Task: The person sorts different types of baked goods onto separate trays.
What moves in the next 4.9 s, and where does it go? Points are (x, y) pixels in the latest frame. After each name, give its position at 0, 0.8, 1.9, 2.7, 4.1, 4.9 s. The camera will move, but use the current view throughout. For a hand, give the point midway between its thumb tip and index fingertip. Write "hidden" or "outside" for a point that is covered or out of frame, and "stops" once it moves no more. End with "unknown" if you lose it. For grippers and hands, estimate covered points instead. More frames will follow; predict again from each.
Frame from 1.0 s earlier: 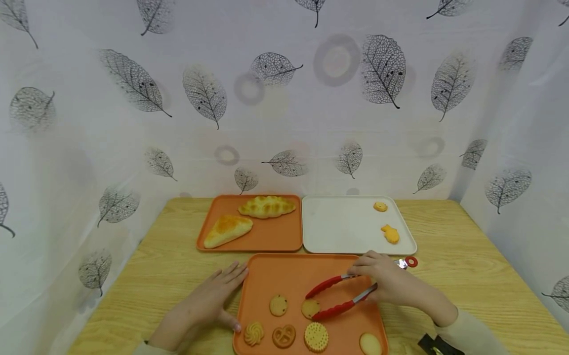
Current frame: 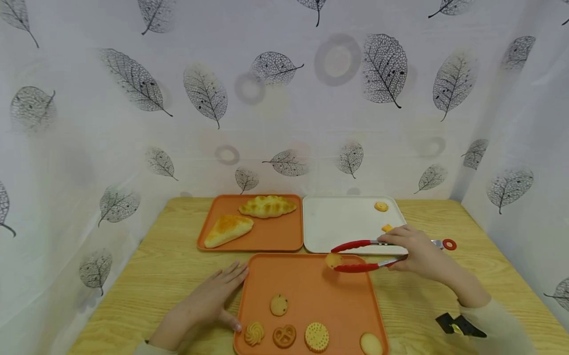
red and silver tongs: (382, 253) (404, 224) (399, 213) (400, 216) (328, 275) (320, 282)
chocolate chip cookie: (333, 260) (357, 223) (362, 205) stops
right hand: (383, 255) (405, 227) (397, 212) (396, 215) (328, 276) (320, 285)

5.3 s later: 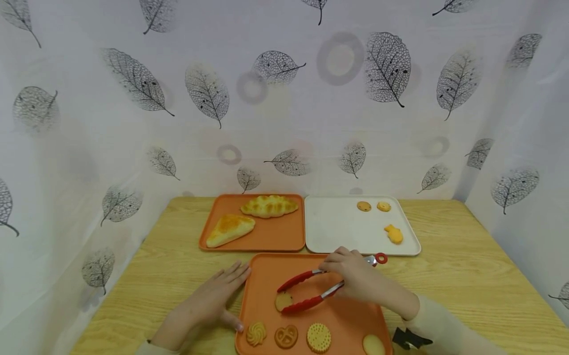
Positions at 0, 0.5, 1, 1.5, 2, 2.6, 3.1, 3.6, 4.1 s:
red and silver tongs: (325, 281) (342, 271) (370, 260) (398, 251) (409, 246) (414, 244) (416, 243) (404, 248) (401, 264)
chocolate chip cookie: (284, 302) (297, 284) (321, 261) (349, 244) (363, 236) (369, 234) stops
right hand: (325, 284) (340, 273) (368, 263) (396, 254) (407, 248) (412, 246) (413, 245) (401, 251) (399, 267)

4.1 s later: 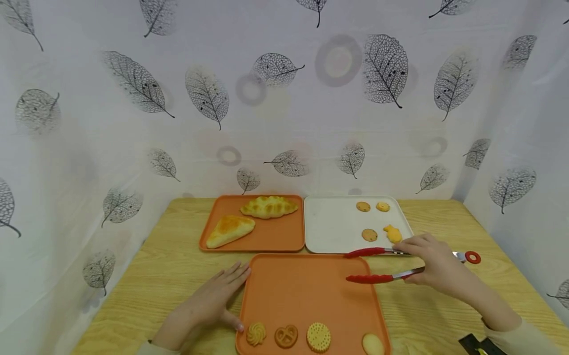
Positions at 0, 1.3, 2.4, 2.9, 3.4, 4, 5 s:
red and silver tongs: (400, 263) (401, 302) (401, 293) (400, 271) (394, 246) (388, 222) (381, 208)
plain pale round cookie: (373, 344) (363, 334) (360, 317) (356, 287) (352, 255) (347, 226) (344, 204)
right hand: (398, 266) (404, 302) (402, 294) (400, 271) (396, 246) (388, 221) (379, 207)

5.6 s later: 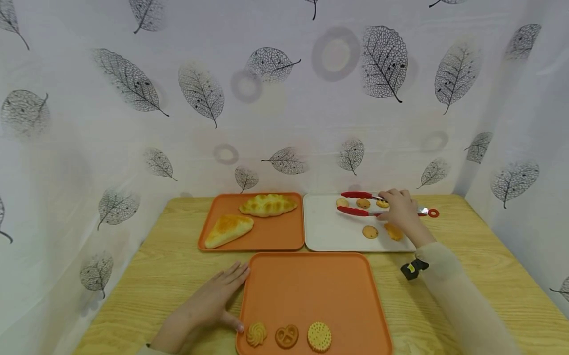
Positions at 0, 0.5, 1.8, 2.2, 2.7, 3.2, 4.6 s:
red and silver tongs: (380, 206) (381, 218) (367, 295) (357, 303) (354, 302) (364, 283) (391, 232)
round dotted cracker: (319, 336) (319, 336) (319, 336) (319, 336) (318, 333) (324, 305) (349, 227)
right hand: (378, 206) (380, 220) (366, 300) (358, 303) (354, 305) (363, 283) (390, 233)

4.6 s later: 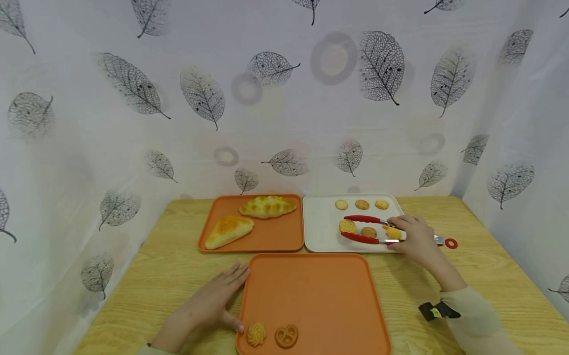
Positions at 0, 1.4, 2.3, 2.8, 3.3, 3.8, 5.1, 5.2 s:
red and silver tongs: (389, 233) (383, 236) (345, 277) (331, 301) (322, 305) (323, 306) (360, 239) (362, 234)
brown pretzel-shaped cookie: (286, 336) (286, 336) (286, 336) (286, 336) (286, 336) (289, 339) (316, 249) (318, 242)
right hand: (388, 234) (381, 238) (347, 278) (331, 301) (323, 306) (323, 308) (361, 241) (364, 236)

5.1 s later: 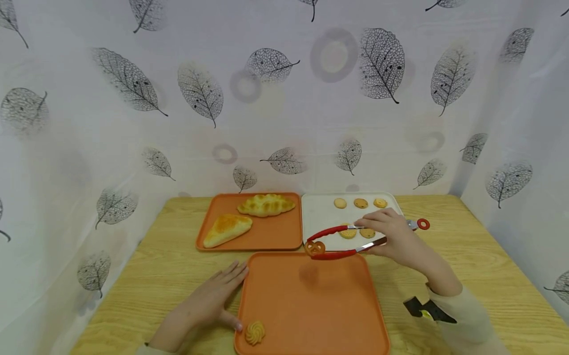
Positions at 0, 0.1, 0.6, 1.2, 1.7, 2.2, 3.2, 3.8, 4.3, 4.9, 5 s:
red and silver tongs: (359, 239) (361, 234) (365, 208) (359, 198) (355, 201) (354, 200) (342, 230) (321, 275) (308, 294) (294, 299) (293, 299)
brown pretzel-shaped cookie: (315, 248) (318, 241) (323, 213) (323, 200) stops
right hand: (360, 240) (363, 235) (366, 210) (357, 198) (352, 200) (351, 200) (341, 232) (323, 275) (308, 293) (296, 300) (294, 301)

